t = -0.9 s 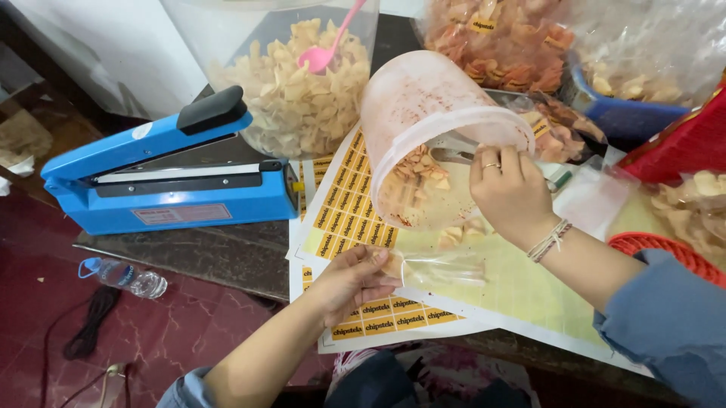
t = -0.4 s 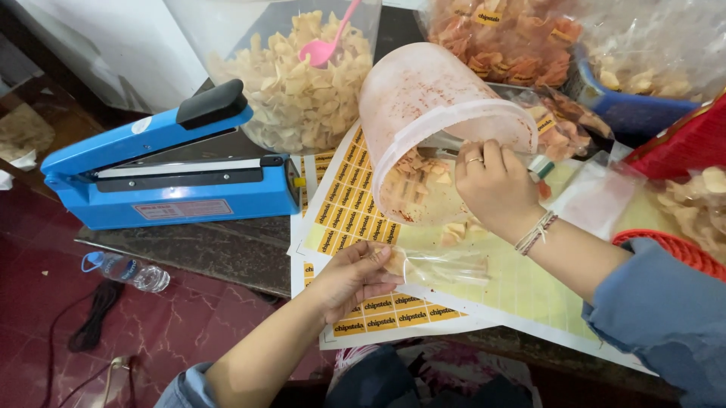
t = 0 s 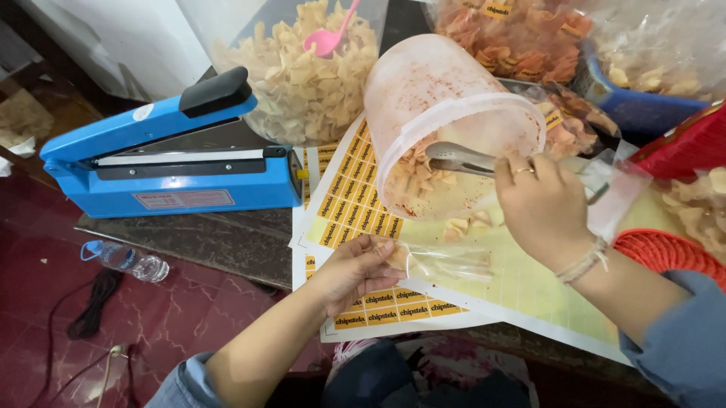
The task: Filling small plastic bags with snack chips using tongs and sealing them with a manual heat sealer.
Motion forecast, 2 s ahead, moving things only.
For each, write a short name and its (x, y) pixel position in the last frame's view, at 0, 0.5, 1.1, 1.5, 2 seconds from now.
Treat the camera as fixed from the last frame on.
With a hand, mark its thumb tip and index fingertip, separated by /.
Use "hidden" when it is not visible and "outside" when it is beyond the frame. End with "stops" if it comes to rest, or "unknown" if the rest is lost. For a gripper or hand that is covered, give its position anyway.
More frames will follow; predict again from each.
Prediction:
metal tongs: (510, 170) (530, 190) (513, 173) (520, 171) (559, 191)
small clear plastic bag: (442, 263) (439, 264) (438, 263) (438, 260) (422, 232)
left hand: (392, 243)/(395, 248) (390, 246)/(392, 246) (391, 246)/(390, 246) (388, 245)/(390, 243) (375, 235)/(373, 240)
right hand: (511, 166)/(502, 165) (560, 194)/(539, 182) (531, 174)/(512, 166) (549, 181)/(522, 167) (597, 210)/(587, 182)

